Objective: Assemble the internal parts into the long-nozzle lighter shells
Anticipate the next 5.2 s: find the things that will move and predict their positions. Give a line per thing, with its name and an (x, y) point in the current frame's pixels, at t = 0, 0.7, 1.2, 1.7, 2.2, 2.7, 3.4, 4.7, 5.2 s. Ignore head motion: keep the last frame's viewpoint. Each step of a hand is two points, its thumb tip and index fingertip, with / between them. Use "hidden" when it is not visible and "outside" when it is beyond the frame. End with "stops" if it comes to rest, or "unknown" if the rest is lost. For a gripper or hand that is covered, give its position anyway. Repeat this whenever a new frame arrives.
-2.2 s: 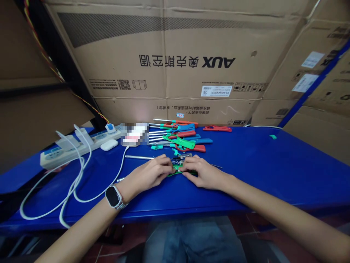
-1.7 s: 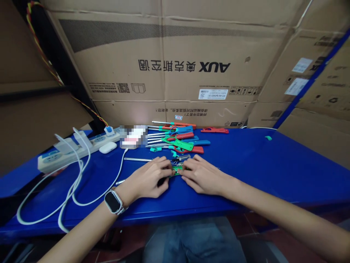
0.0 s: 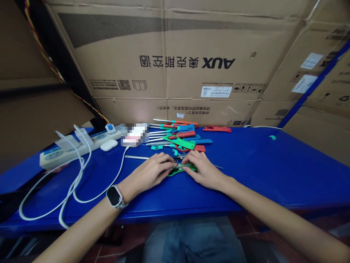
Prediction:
green long-nozzle lighter body: (178, 169) (179, 169) (179, 169) (180, 169) (179, 168) (179, 169) (173, 168) stops
left hand: (172, 169)/(178, 168) (170, 172)/(180, 171) (172, 172)/(178, 171) (175, 170)/(181, 167) (177, 169)/(180, 166) (174, 171)/(178, 172) (161, 169)/(163, 165) (160, 166)/(162, 168) (160, 165)/(162, 167)
right hand: (184, 168)/(184, 167) (184, 167)/(182, 167) (186, 165)/(186, 168) (184, 166)/(184, 166) (184, 167)/(183, 166) (183, 167)/(184, 166) (183, 161)/(178, 160) (179, 163)/(175, 166) (180, 164)/(177, 166)

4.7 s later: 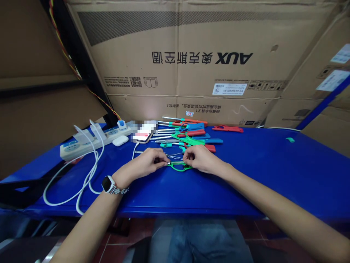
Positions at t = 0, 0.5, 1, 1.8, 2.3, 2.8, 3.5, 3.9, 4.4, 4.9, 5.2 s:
teal plastic trigger: (183, 149) (183, 149) (183, 149) (183, 149) (183, 149) (181, 147) (181, 146) (182, 157) (180, 165) (183, 165) (184, 164)
left hand: (169, 163)/(171, 166) (169, 162)/(171, 165) (168, 165)/(168, 168) (176, 145)/(177, 146) (170, 146)/(172, 148) (175, 147)/(178, 147) (176, 146)/(177, 149) (179, 155)/(180, 157) (177, 162)/(179, 164) (178, 162)/(181, 165) (180, 163)/(182, 165)
right hand: (188, 161)/(184, 164) (189, 162)/(185, 165) (188, 162)/(185, 165) (191, 145)/(188, 137) (188, 149)/(187, 148) (183, 146)/(184, 149) (184, 147)/(183, 147) (187, 155)/(185, 157) (191, 166)/(190, 169) (191, 167)/(191, 170) (186, 167)/(189, 165)

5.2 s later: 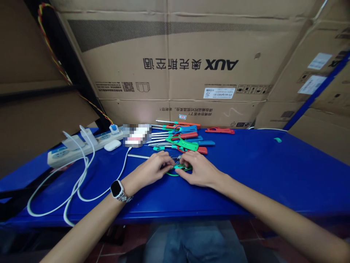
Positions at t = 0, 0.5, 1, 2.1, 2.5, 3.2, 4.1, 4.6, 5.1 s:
green lighter shell cover: (186, 145) (186, 145) (186, 145) (186, 145) (182, 142) (183, 156) (184, 165) (184, 166) (182, 167)
left hand: (173, 165)/(175, 168) (173, 175)/(173, 176) (173, 174)/(173, 175) (173, 173)/(175, 172) (170, 149)/(172, 148) (172, 158)/(172, 153) (167, 169)/(166, 168) (168, 166)/(167, 165) (169, 169)/(166, 168)
right hand: (179, 170)/(182, 168) (178, 169)/(177, 168) (180, 169)/(180, 169) (181, 158)/(179, 157) (185, 146)/(183, 139) (189, 159)/(181, 154) (187, 169)/(183, 163) (187, 172)/(186, 164) (187, 175)/(185, 167)

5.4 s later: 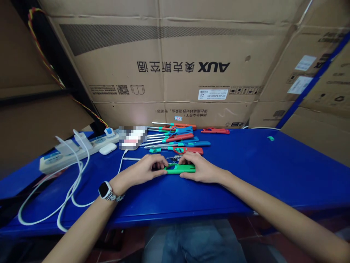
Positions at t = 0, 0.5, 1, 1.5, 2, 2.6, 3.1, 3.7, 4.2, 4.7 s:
small purple screwdriver: hidden (206, 166) (189, 146) (173, 140) (187, 138) (188, 140) (184, 143) (195, 139) (195, 143) (192, 146)
left hand: (168, 172)/(168, 169) (181, 171)/(181, 165) (175, 164)/(175, 160) (163, 150)/(163, 153) (173, 157)/(171, 154) (173, 158)/(173, 159) (172, 157)/(172, 159) (188, 169)/(186, 159) (187, 172)/(186, 166) (187, 158)/(186, 152)
right hand: (181, 176)/(180, 167) (195, 158)/(200, 157) (184, 140)/(189, 141) (170, 144)/(174, 142) (183, 136)/(191, 136) (185, 139)/(190, 139) (180, 145)/(184, 143) (190, 141)/(194, 139) (190, 146)/(193, 143) (187, 150)/(189, 147)

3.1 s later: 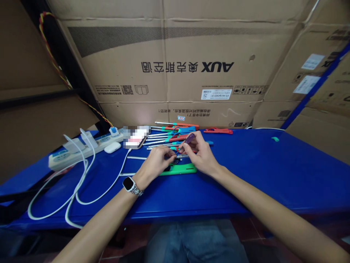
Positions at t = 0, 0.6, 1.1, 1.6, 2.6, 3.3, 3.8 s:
green long-nozzle lighter body: (172, 169) (178, 169) (179, 168) (180, 169) (180, 169) (180, 169) (177, 168)
small purple screwdriver: (187, 142) (198, 139) (198, 142) (195, 146) (198, 147) (199, 142) (204, 161)
left hand: (174, 156)/(174, 159) (191, 168)/(188, 158) (189, 171)/(188, 165) (190, 157)/(189, 152) (203, 139)/(202, 137) (197, 139)/(198, 134) (182, 172)/(181, 166)
right hand: (183, 145)/(187, 143) (193, 141)/(197, 139) (193, 145)/(196, 142) (190, 149)/(192, 147) (190, 149)/(196, 144) (191, 144)/(199, 145) (195, 158)/(205, 161)

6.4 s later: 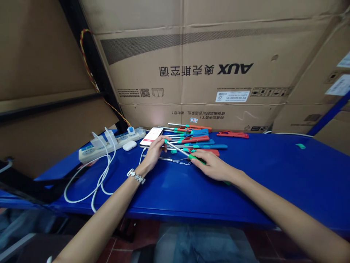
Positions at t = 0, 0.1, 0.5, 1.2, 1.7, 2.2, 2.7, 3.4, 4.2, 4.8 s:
green long-nozzle lighter body: (198, 160) (199, 160) (203, 165) (203, 168) (201, 156) (207, 159) (202, 156) (200, 159) (188, 169) (187, 170)
green lighter shell cover: (201, 161) (202, 161) (215, 181) (214, 182) (208, 167) (214, 169) (210, 164) (206, 168) (191, 169) (192, 170)
teal nozzle collar: (166, 141) (166, 140) (174, 136) (181, 139) (194, 142) (199, 147) (194, 143) (193, 144) (176, 168) (173, 171)
left hand: (165, 139)/(170, 141) (167, 136)/(171, 139) (173, 131)/(175, 129) (174, 130)/(179, 135) (196, 133)/(201, 140) (202, 140)/(205, 147) (197, 135)/(202, 141) (195, 134)/(204, 140) (175, 126)/(175, 132) (193, 142)/(189, 148)
right hand: (191, 159)/(190, 164) (190, 159)/(189, 164) (189, 152)/(190, 156) (189, 150)/(193, 157) (194, 138)/(192, 148) (199, 152)/(197, 146) (190, 145)/(191, 143) (190, 140)/(191, 151) (184, 173)/(186, 164) (191, 162)/(187, 157)

